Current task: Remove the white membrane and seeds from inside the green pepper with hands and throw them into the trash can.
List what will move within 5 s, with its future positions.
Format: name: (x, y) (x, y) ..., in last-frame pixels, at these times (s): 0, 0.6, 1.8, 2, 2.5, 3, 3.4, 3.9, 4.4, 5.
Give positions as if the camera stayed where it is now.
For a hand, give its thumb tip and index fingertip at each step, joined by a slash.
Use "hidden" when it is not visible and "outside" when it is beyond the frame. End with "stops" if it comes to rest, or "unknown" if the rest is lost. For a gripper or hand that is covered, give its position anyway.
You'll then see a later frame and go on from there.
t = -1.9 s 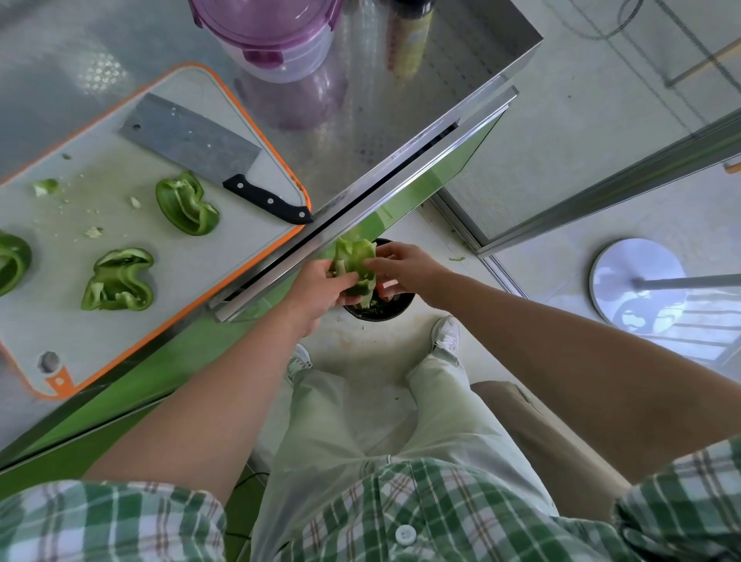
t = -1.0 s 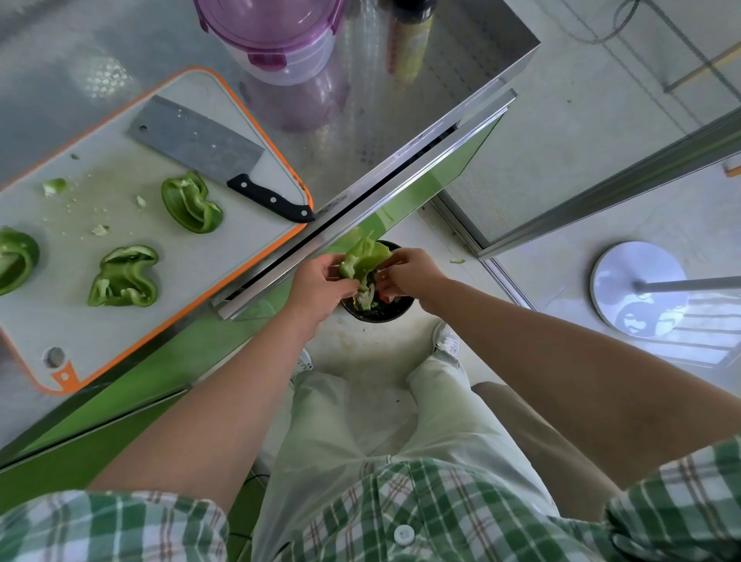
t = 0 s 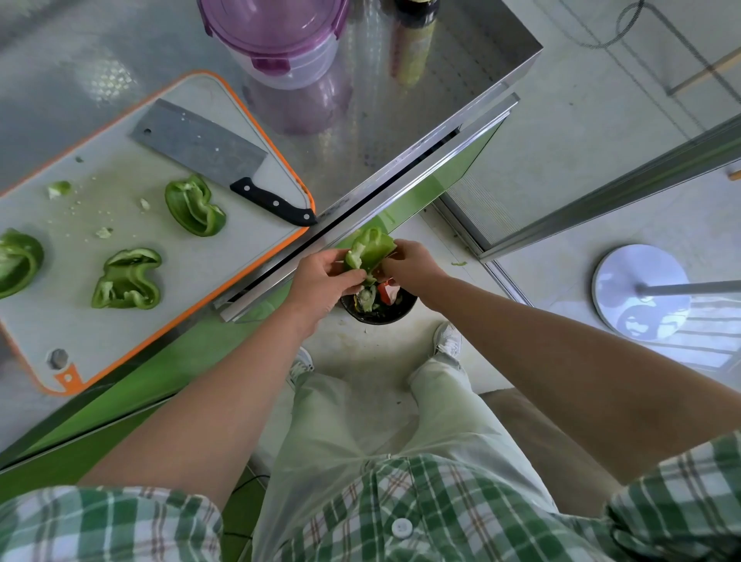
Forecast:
green pepper piece: (369, 249) (366, 276) (352, 280) (352, 279) (351, 283) (350, 282) (349, 284) (350, 285) (350, 282) (353, 298)
left hand: (363, 276)/(363, 257) (348, 270)/(355, 249) (357, 276)/(347, 290) (357, 274)/(349, 284) (353, 277)/(344, 289) (351, 275)/(342, 288) (351, 281)/(346, 291) (349, 279)/(345, 285) (350, 275)/(345, 279) (354, 290)/(354, 297)
right hand: (383, 269)/(372, 260) (357, 259)/(371, 234) (363, 282)/(375, 277) (366, 279)/(377, 279) (361, 284)/(372, 279) (367, 275)/(367, 282) (365, 286)/(375, 288) (367, 277)/(365, 284) (364, 272)/(370, 282) (368, 293)/(383, 297)

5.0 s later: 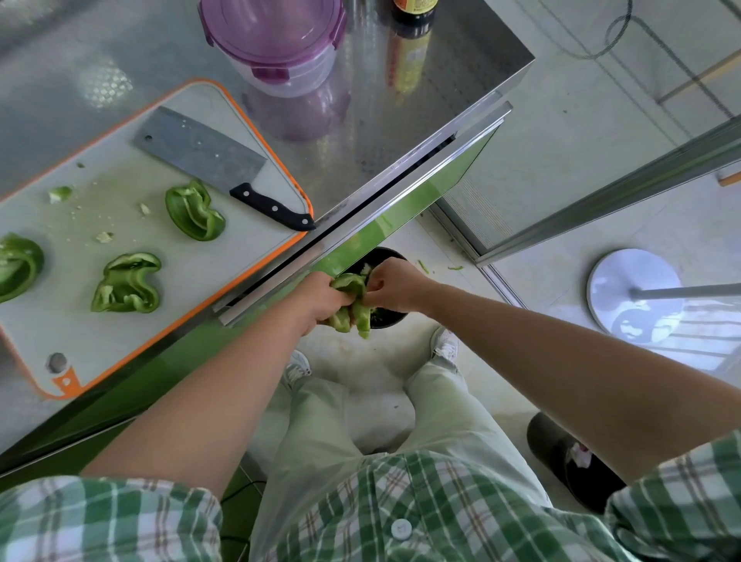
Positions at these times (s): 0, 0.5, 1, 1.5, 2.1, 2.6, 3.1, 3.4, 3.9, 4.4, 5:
green pepper piece: (351, 301) (347, 285) (350, 289) (349, 286) (358, 288) (355, 288) (354, 286) (352, 287) (352, 282) (356, 286) (348, 284)
left hand: (352, 294)/(352, 301) (348, 274)/(347, 279) (350, 278)/(346, 284) (351, 280)/(350, 281) (364, 286)/(354, 290) (363, 279)/(354, 282) (359, 276)/(351, 281) (356, 279)/(348, 283) (356, 273)/(347, 273) (361, 280)/(353, 278) (346, 278)/(348, 277)
right hand: (365, 297)/(380, 301) (365, 279)/(369, 285) (369, 278)/(370, 280) (385, 270)/(375, 269) (366, 276)/(366, 277) (373, 275)/(372, 280) (365, 273)/(365, 274) (365, 278)/(364, 277) (368, 265)/(370, 269) (369, 269)/(376, 275) (360, 276)/(363, 277)

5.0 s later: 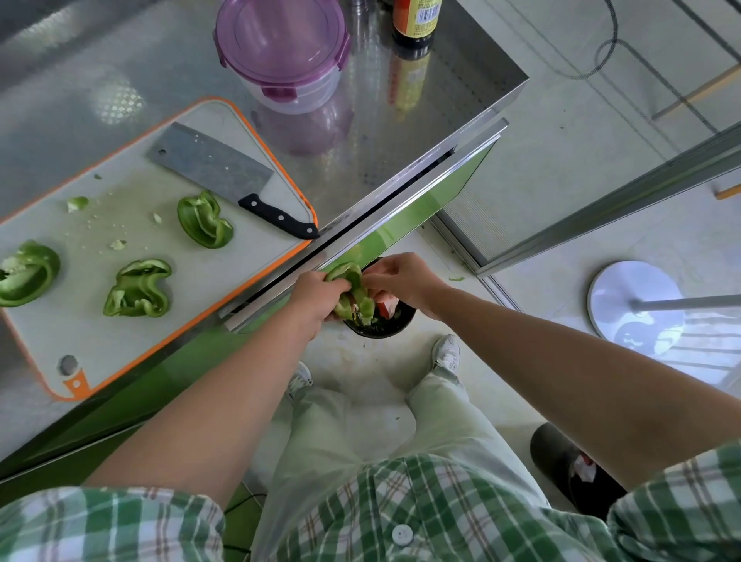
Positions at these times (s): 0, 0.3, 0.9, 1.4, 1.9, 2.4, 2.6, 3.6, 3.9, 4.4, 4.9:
green pepper piece: (351, 291) (347, 288) (348, 288) (342, 284) (337, 283) (339, 282) (330, 275) (85, 305) stops
green pepper piece: (27, 273) (27, 273) (27, 273) (27, 273) (27, 273) (27, 273) (27, 273) (27, 273) (30, 270) (43, 209) (288, 203)
left hand: (348, 285)/(351, 284) (344, 279)/(347, 273) (348, 276)/(348, 268) (341, 271)/(344, 265) (334, 270)/(338, 263) (336, 269)/(341, 263) (327, 259)/(329, 253) (20, 310)/(26, 301) (23, 281)/(7, 282) (12, 208)/(17, 192) (280, 183)/(275, 177)
right hand: (362, 283)/(365, 284) (368, 280)/(370, 280) (364, 274)/(366, 279) (377, 276)/(373, 282) (396, 273)/(379, 276) (386, 266)/(376, 266) (368, 263)/(364, 272) (137, 272)/(141, 257) (126, 268)/(142, 260) (64, 215)/(58, 177) (297, 210)/(303, 190)

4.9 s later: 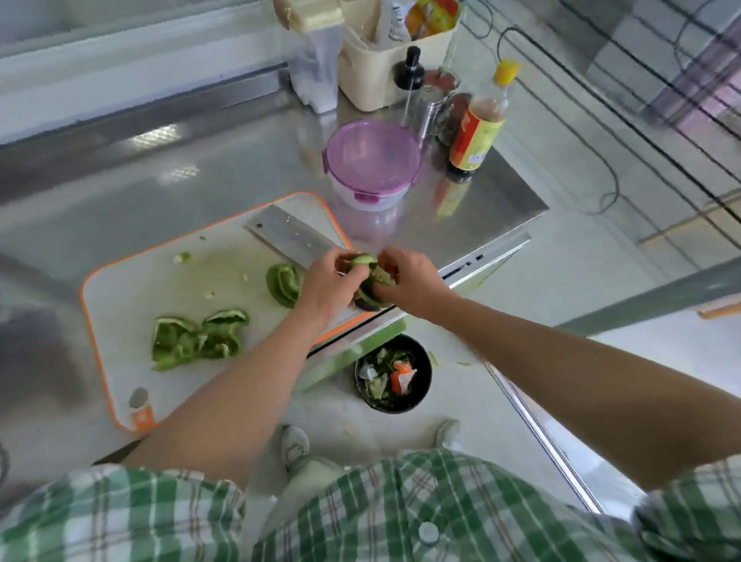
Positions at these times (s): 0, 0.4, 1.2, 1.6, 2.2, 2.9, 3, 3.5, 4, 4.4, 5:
green pepper piece: (369, 282) (419, 334) (410, 355) (398, 357) (397, 351) (415, 350) (416, 349) (408, 348) (398, 356) (412, 350) (412, 350)
left hand: (370, 266)/(363, 261) (419, 321)/(423, 326) (407, 347)/(413, 355) (394, 359)/(394, 346) (397, 356)/(399, 342) (419, 366)/(424, 351) (417, 362)/(423, 350) (402, 351)/(412, 343) (392, 359)/(400, 361) (416, 363)/(420, 353) (411, 363)/(414, 347)
right hand: (373, 287)/(382, 273) (423, 337)/(424, 331) (418, 343)/(424, 355) (441, 338)/(428, 344) (408, 346)/(409, 346) (412, 346)/(428, 349) (412, 344)/(430, 347) (421, 337)/(421, 348) (416, 339)/(419, 349) (404, 334)/(413, 348) (411, 338)/(417, 348)

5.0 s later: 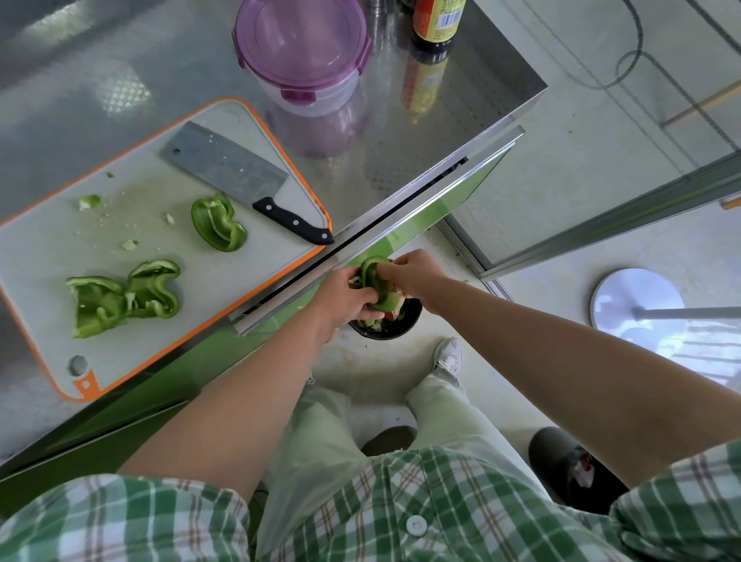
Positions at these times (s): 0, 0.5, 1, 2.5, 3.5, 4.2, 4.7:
green pepper piece: (379, 284) (370, 280) (377, 284) (360, 289) stops
left hand: (378, 298)/(381, 280) (365, 295)/(366, 267) (372, 295)/(377, 270) (352, 295)/(360, 285) (360, 298)/(353, 277) (349, 292)/(345, 278) (355, 289)/(345, 273)
right hand: (377, 270)/(385, 280) (369, 284)/(385, 282) (375, 288)/(399, 283) (405, 282)/(397, 268) (383, 284)/(371, 274) (386, 278)/(380, 280) (364, 289)/(378, 282)

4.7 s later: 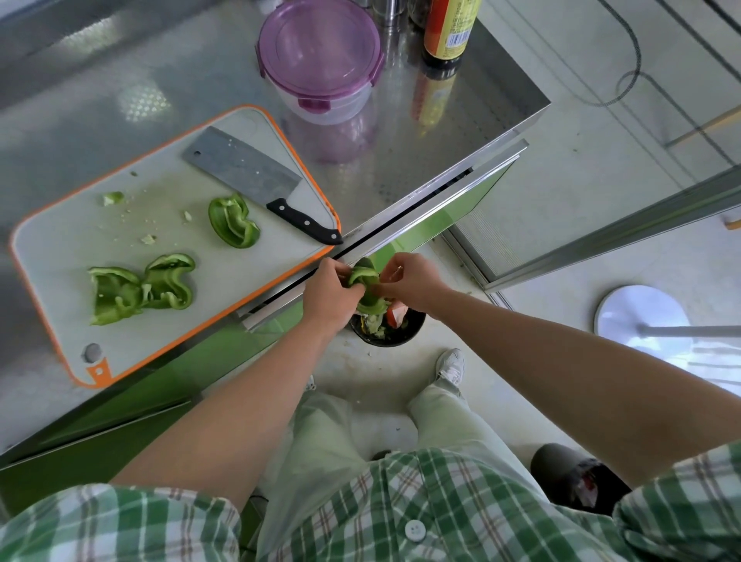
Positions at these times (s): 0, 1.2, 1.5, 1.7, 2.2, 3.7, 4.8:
green pepper piece: (367, 287) (352, 284) (362, 282) (360, 283) (355, 283) (361, 290) (347, 285)
left hand: (361, 289)/(352, 273) (345, 287)/(338, 275) (354, 288)/(346, 275) (354, 288)/(346, 273) (348, 289)/(340, 276) (355, 295)/(354, 283) (342, 293)/(337, 277)
right hand: (370, 289)/(384, 282) (412, 279)/(410, 284) (376, 278)/(388, 293) (379, 292)/(385, 297) (378, 294)/(383, 300) (382, 287)/(366, 278) (383, 287)/(370, 282)

